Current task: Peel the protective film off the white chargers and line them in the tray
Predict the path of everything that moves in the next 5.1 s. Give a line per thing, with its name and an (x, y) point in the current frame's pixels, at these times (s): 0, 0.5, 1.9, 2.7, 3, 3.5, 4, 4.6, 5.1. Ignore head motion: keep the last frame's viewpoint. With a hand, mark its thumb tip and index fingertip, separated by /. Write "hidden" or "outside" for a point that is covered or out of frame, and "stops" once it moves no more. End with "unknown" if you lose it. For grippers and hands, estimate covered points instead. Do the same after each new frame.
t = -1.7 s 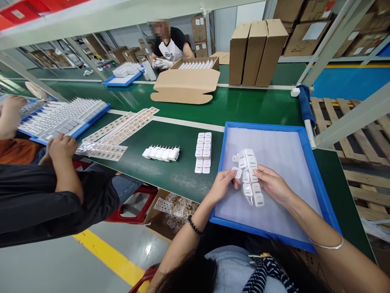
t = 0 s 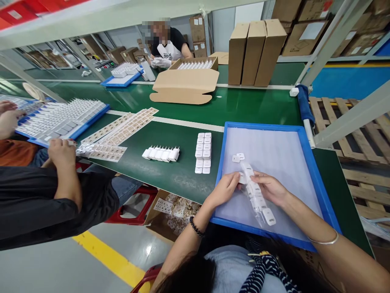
film sheet of white faceplates: (254, 192) (253, 178) (248, 163) (249, 160) (258, 155) (250, 159) (247, 160) (260, 154) (254, 165)
left hand: (241, 172)/(240, 187) (247, 176)/(238, 180) (254, 184)/(247, 187) (246, 188)/(242, 195) (250, 187)/(241, 193) (244, 173)/(239, 179) (248, 182)/(247, 186) (251, 183)/(246, 191) (245, 180)/(243, 180)
right hand: (249, 177)/(248, 181) (248, 176)/(250, 174) (250, 162)/(248, 164) (257, 158)/(253, 159) (264, 155)/(263, 156) (259, 160)/(250, 154) (258, 159)/(244, 156) (272, 152)/(264, 146) (258, 158)/(258, 162)

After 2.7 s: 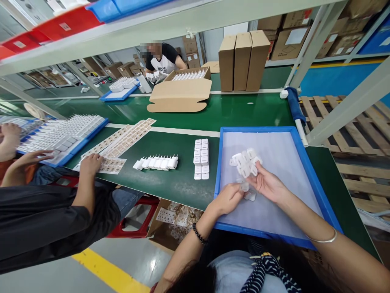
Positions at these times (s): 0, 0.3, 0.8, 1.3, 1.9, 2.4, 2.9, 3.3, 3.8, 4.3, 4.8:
film sheet of white faceplates: (246, 163) (254, 158) (247, 162) (244, 163) (255, 156) (251, 167) (243, 177) (244, 182) (243, 196) (252, 192) (246, 203)
left hand: (245, 191)/(242, 198) (249, 189)/(241, 196) (242, 176)/(238, 182) (246, 184)/(246, 189) (249, 185)/(246, 193) (243, 183)/(242, 182) (242, 182)/(243, 170) (247, 186)/(244, 178) (225, 173)/(224, 187) (247, 186)/(248, 179) (244, 189)/(241, 193)
right hand: (254, 160)/(249, 161) (259, 157)/(259, 158) (255, 162)/(247, 157) (255, 161)/(242, 159) (267, 154)/(259, 148) (255, 160)/(255, 164) (240, 187)/(237, 175) (242, 188)/(251, 190) (250, 193)/(249, 192) (260, 192)/(249, 184) (255, 205)/(242, 201)

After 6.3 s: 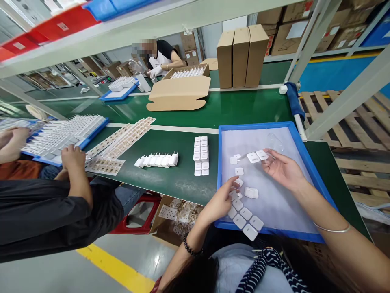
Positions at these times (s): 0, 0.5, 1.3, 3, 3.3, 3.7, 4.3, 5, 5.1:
film sheet of white faceplates: (244, 218) (202, 152) (214, 148) stops
white plug-in charger: (174, 160) (174, 160) (174, 160) (174, 160) (174, 160) (183, 163) (191, 178) (199, 187) (192, 192)
short clear film strip with labels: (256, 156) (249, 160) (235, 167) hidden hidden hidden hidden hidden hidden
left hand: (231, 200)/(240, 178) (193, 142)/(191, 137) (235, 172)/(235, 164) unknown
right hand: (267, 151)/(266, 151) (259, 157)/(260, 155) (248, 160)/(245, 161) unknown

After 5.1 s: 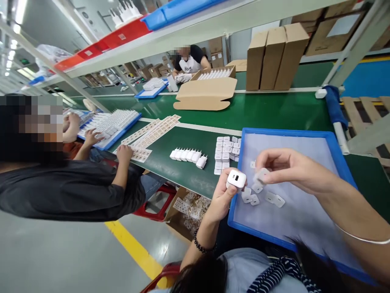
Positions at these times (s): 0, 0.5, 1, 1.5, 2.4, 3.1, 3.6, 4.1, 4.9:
white plug-in charger: (236, 180) (242, 182) (250, 181) (251, 186) (252, 189) (250, 192) (251, 200) (254, 203) (254, 196)
white charger faceplate label: (262, 176) (261, 182) (257, 186) (255, 188) (254, 191) (255, 194) (258, 202) (261, 205) (256, 200)
left hand: (234, 186)/(240, 179) (243, 198)/(246, 181) (250, 209)/(247, 180) (249, 207)/(246, 181) (251, 208)/(246, 182) (260, 216)/(251, 185) (269, 232)/(259, 191) (269, 233)/(255, 200) (260, 215)/(248, 196)
right hand: (257, 180)/(260, 173) (258, 183)/(249, 170) (258, 184)/(255, 184) (253, 183)/(255, 184) (255, 194)/(254, 189) (253, 189)/(250, 184) (257, 203)/(259, 179) (255, 193)/(258, 180) (256, 192)/(260, 187)

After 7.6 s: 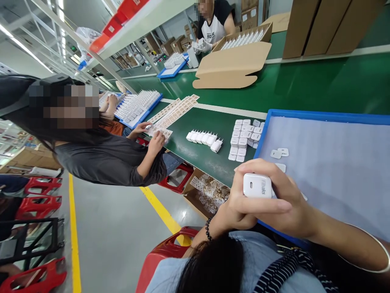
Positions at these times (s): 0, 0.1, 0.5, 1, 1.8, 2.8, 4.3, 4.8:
white plug-in charger: (258, 187) (259, 188) (253, 178) (252, 149) (310, 117) stops
white plug-in charger: hidden (196, 152) (196, 152) (196, 152) (205, 154) (218, 161) (257, 194) (256, 192)
white charger faceplate label: (257, 186) (259, 187) (252, 176) (252, 151) (310, 122) stops
right hand: (245, 197)/(242, 177) (245, 195)/(240, 176) (243, 192)/(233, 162) (258, 135)/(248, 150) (282, 135)/(280, 133) (267, 154)/(269, 151) (258, 181)/(258, 182) (260, 178)/(259, 184)

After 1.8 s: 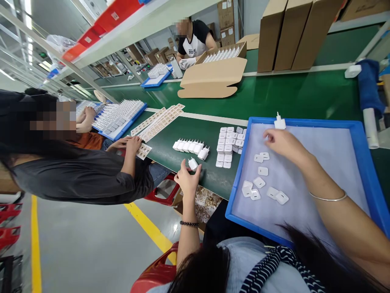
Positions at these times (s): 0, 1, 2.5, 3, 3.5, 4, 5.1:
white plug-in charger: (193, 164) (205, 172) (234, 208) (233, 207) (234, 210) (235, 218) (222, 208)
white charger faceplate label: (258, 158) (253, 158) hidden hidden hidden hidden (218, 219)
left hand: (196, 166)/(185, 160) (210, 173)/(207, 167) (245, 207)/(241, 177) (247, 206)/(241, 177) (250, 210)/(244, 178) (256, 220)/(251, 186) (241, 205)/(223, 181)
right hand: (263, 141)/(261, 139) (251, 159)/(253, 156) (241, 190)/(241, 191) (242, 188)/(242, 193) (245, 188)/(243, 189) (245, 190)/(241, 175) (237, 205)/(226, 182)

